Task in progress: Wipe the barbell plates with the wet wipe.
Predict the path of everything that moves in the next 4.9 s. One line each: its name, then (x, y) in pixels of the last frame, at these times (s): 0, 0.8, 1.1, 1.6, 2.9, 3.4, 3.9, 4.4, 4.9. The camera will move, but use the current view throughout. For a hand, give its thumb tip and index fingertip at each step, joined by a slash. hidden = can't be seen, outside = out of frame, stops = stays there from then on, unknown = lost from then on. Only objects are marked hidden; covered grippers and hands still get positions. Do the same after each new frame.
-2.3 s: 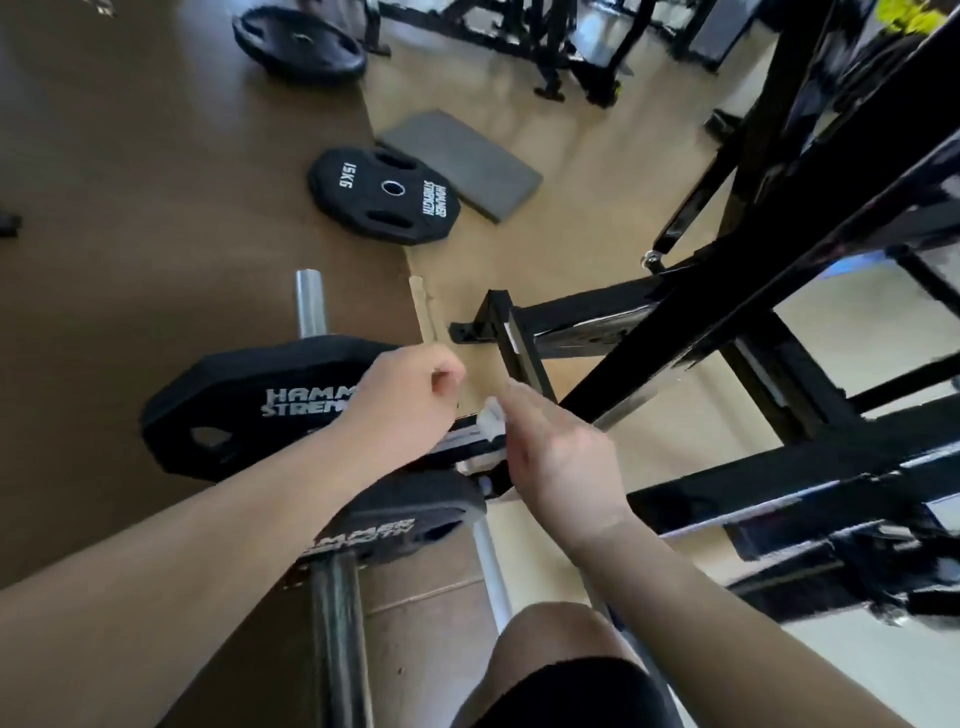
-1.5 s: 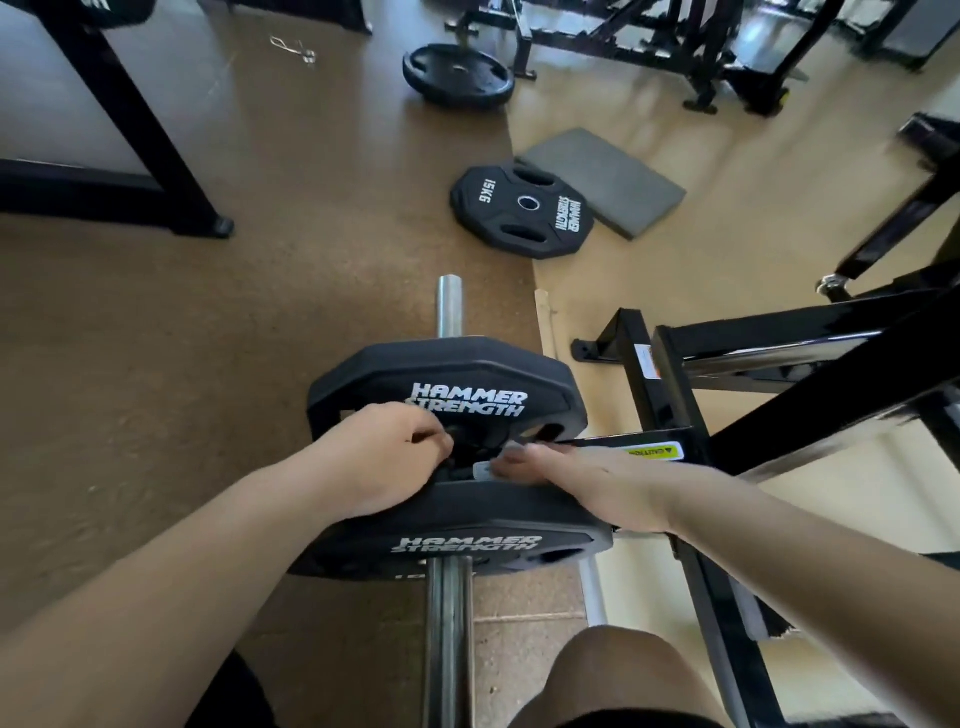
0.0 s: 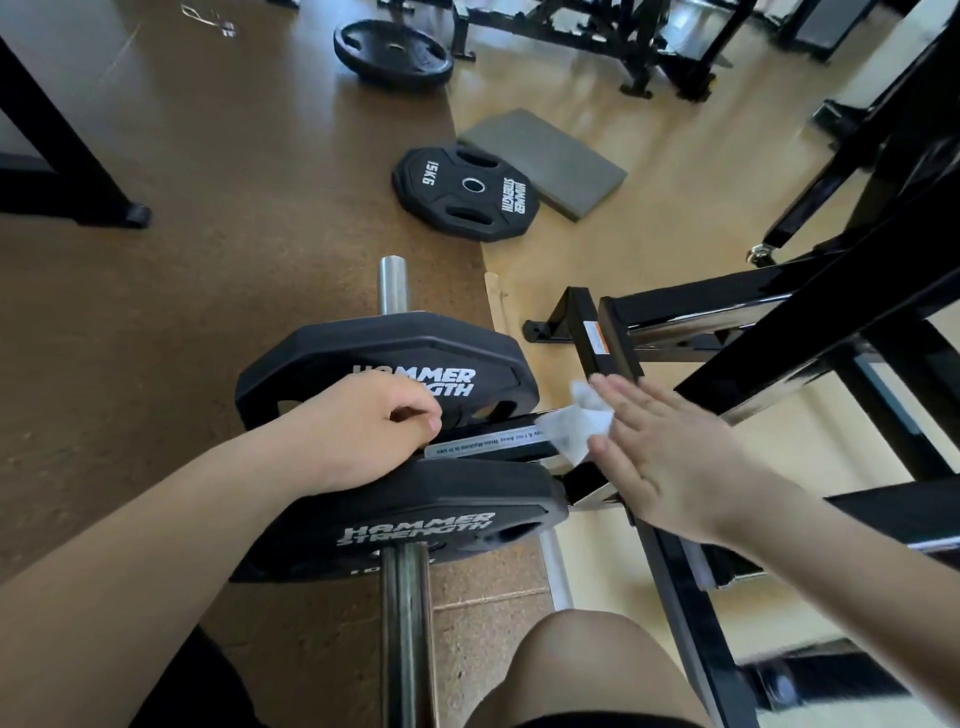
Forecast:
white wet wipe: (573, 425) (574, 403) (561, 419) (576, 421) (373, 326) (392, 317) (405, 311) (434, 323) (358, 460)
left hand: (435, 412)/(436, 438) (426, 413)/(437, 433) (423, 415)/(434, 434) (421, 413)/(428, 436) (301, 323)/(325, 340) (314, 314)/(336, 302) (326, 327)/(342, 311) (319, 333)/(342, 304) (359, 363)/(390, 340)
right hand: (601, 432)/(577, 402) (593, 432)/(601, 393) (593, 438)/(592, 405) (589, 467)/(606, 421) (393, 344)/(393, 301) (429, 353)/(421, 300) (437, 347)/(419, 300) (455, 345)/(439, 305) (403, 518)/(385, 432)

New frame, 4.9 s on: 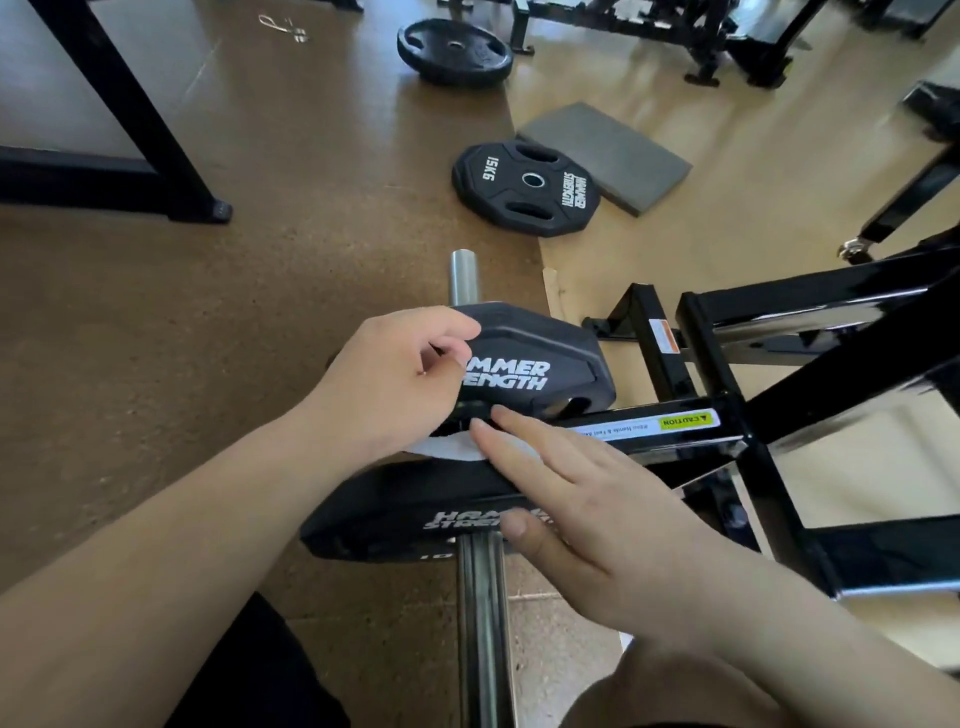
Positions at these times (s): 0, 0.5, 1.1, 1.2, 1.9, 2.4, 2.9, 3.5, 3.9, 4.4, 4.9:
white wet wipe: (458, 446) (566, 435) (562, 488) (568, 512) (479, 469) (448, 434) (437, 426) (333, 448) (362, 438) (317, 462) (350, 445)
black 10 kg Hammer Strength plate: (465, 515) (465, 515) (465, 515) (465, 515) (465, 515) (465, 515) (477, 522) (476, 515) (476, 529) (484, 513) (483, 521)
left hand: (451, 352)/(482, 330) (476, 370)/(499, 364) (527, 425)/(564, 406) (544, 449)/(575, 437) (453, 446)/(454, 435) (424, 427)/(402, 394) (403, 435)/(407, 415) (306, 475)/(351, 459) (327, 450)/(369, 446) (298, 494)/(319, 463) (323, 474)/(326, 434)
right hand: (504, 505)/(481, 420) (612, 504)/(600, 423) (588, 463)/(545, 441) (593, 409)/(573, 403) (514, 420)/(490, 432) (527, 415)/(501, 417) (515, 403)/(537, 447) (536, 403)/(531, 433) (449, 385)/(446, 348) (584, 431)/(579, 359) (564, 427)/(556, 462)

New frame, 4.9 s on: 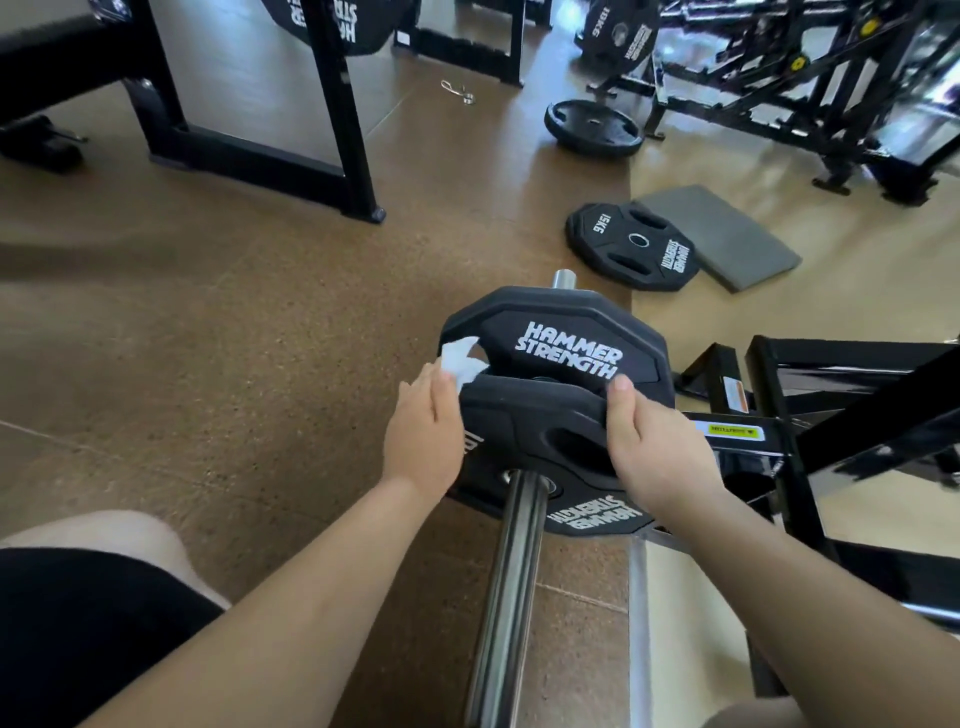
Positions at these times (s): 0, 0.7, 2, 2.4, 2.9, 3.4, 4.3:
white wet wipe: (461, 362) (459, 361) hidden (489, 364) (428, 371) (451, 421) (436, 467)
black 10 kg Hammer Strength plate: (537, 465) (534, 467) (539, 469) (563, 476) (535, 469) (527, 477) (530, 478)
left hand: (441, 370)/(443, 354) (438, 374)/(433, 357) (471, 353)/(463, 356) (540, 382)/(542, 360) (474, 402)/(421, 368) (516, 406)/(462, 399) (480, 446)/(444, 437)
right hand: (625, 378)/(611, 418) (628, 395)/(617, 433) (527, 381)/(519, 362) (595, 374)/(610, 415) (551, 368)/(572, 420) (558, 362)/(569, 412) (518, 384)/(506, 358)

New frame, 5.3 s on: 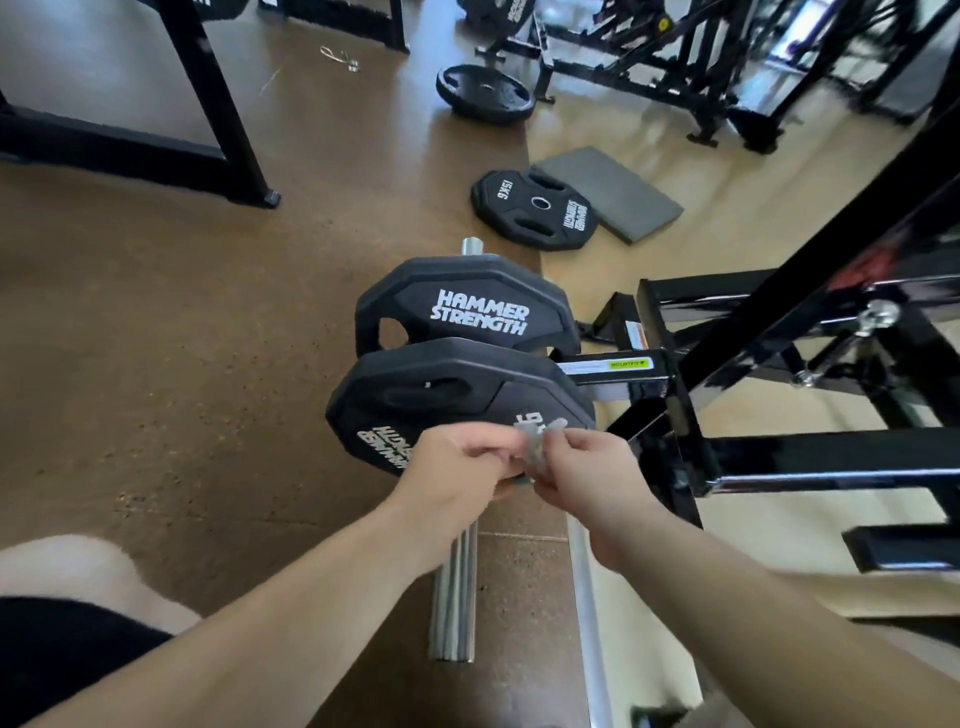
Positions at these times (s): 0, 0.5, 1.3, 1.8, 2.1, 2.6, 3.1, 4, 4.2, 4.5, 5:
white wet wipe: (535, 441) (555, 422) (510, 447) (528, 435) (497, 414) (416, 396) (414, 394) (401, 416) (382, 411) (396, 391) (380, 395)
left hand: (508, 454)/(538, 437) (427, 417)/(457, 319) (395, 399)/(409, 327) (443, 378)/(438, 357) (378, 382)/(363, 384) (379, 383)/(374, 360) (397, 392)/(380, 335) (392, 409)/(407, 407) (375, 416)/(379, 416) (388, 394)/(383, 387) (373, 399)/(370, 394)
right hand: (546, 429)/(538, 472) (519, 424)/(528, 424) (523, 453)/(538, 448) (555, 423)/(551, 430) (522, 396)/(524, 411) (438, 391)/(436, 391) (422, 398)/(418, 403) (426, 414)/(407, 429) (451, 375)/(446, 355) (464, 356)/(466, 331) (419, 356)/(439, 345)

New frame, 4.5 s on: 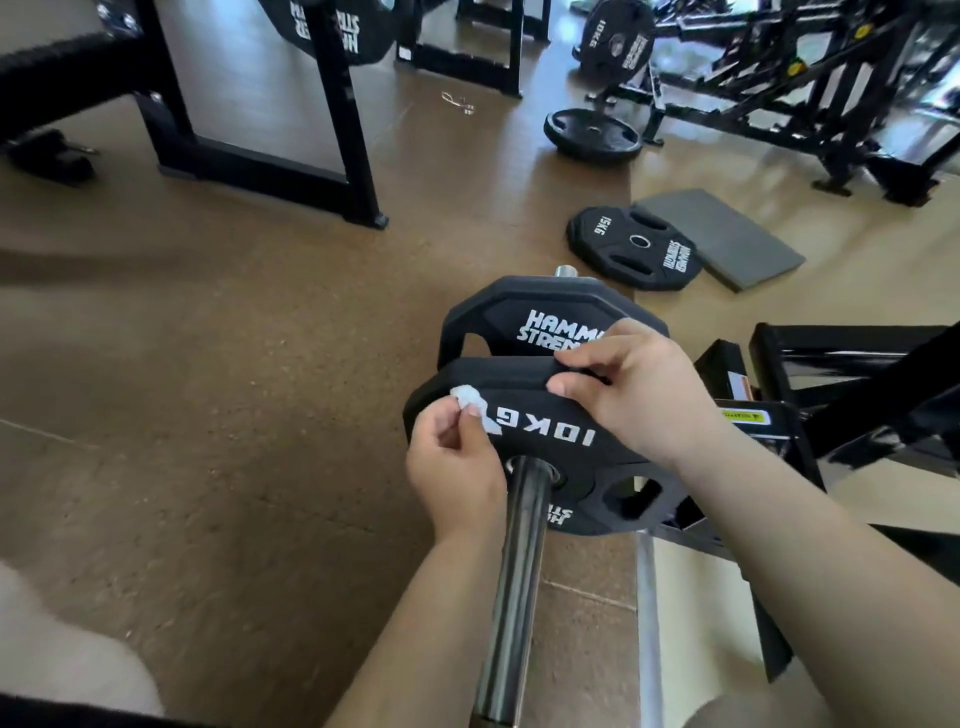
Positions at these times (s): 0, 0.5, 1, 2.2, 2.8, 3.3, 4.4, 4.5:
white wet wipe: (474, 405) (457, 407) (470, 421) (460, 427) (528, 416) hidden (567, 444) (591, 451)
left hand: (465, 408)/(461, 399) (450, 410)/(447, 405) (467, 426)/(463, 418) (450, 435)/(445, 432) (524, 433)/(516, 413) (567, 437)/(568, 424) (560, 452)/(558, 443) (587, 462)/(595, 452)
right hand: (552, 377)/(556, 352) (504, 371)/(526, 363) (582, 404)/(569, 366) (597, 406)/(586, 360) (605, 402)/(600, 371) (544, 371)/(540, 348) (620, 408)/(612, 395) (600, 394)/(599, 372)

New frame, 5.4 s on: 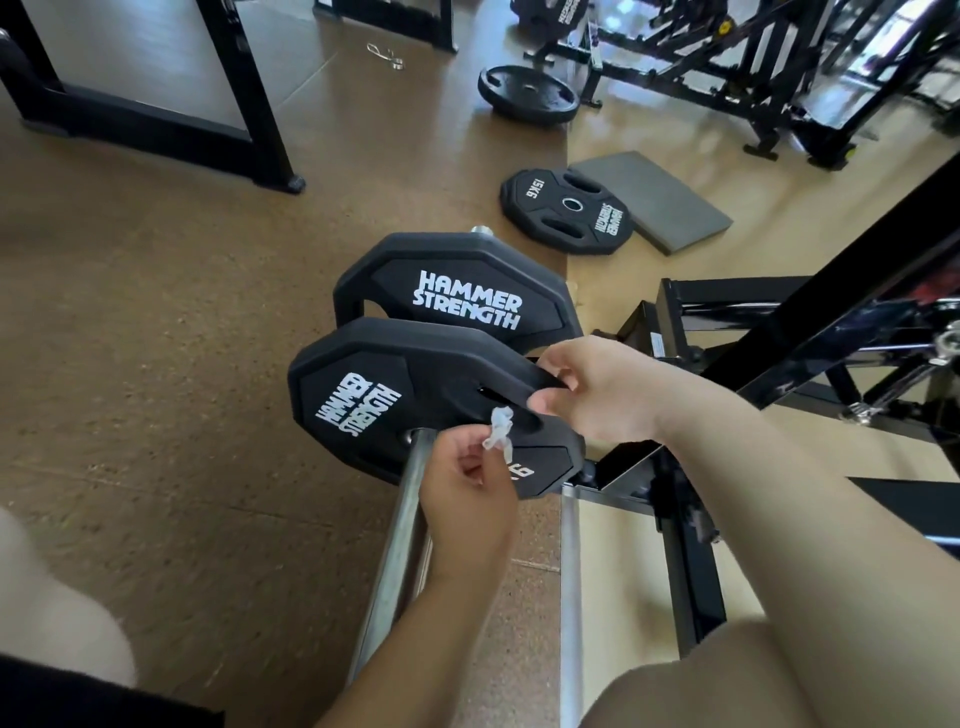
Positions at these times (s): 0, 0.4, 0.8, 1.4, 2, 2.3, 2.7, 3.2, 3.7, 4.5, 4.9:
white wet wipe: (499, 431) (471, 414) (511, 417) (441, 463) (445, 532) (434, 511) (420, 486) (393, 553) (458, 475) (445, 501) (439, 512)
left hand: (491, 441)/(492, 435) (468, 420)/(465, 416) (494, 421)/(503, 407) (417, 460)/(429, 460) (430, 524)/(428, 531) (426, 648)/(440, 622) (399, 492)/(406, 499) (373, 553)/(388, 560) (408, 477)/(440, 431) (376, 493)/(394, 493) (349, 465)/(374, 465)
right hand: (527, 397)/(538, 396) (522, 385)/(527, 369) (446, 355)/(469, 332) (432, 348)/(427, 330) (488, 472)/(478, 513) (470, 448)/(461, 471) (444, 450)/(445, 472) (435, 487)/(446, 514) (479, 464)/(477, 468) (408, 638)/(395, 642) (430, 537)/(421, 555)

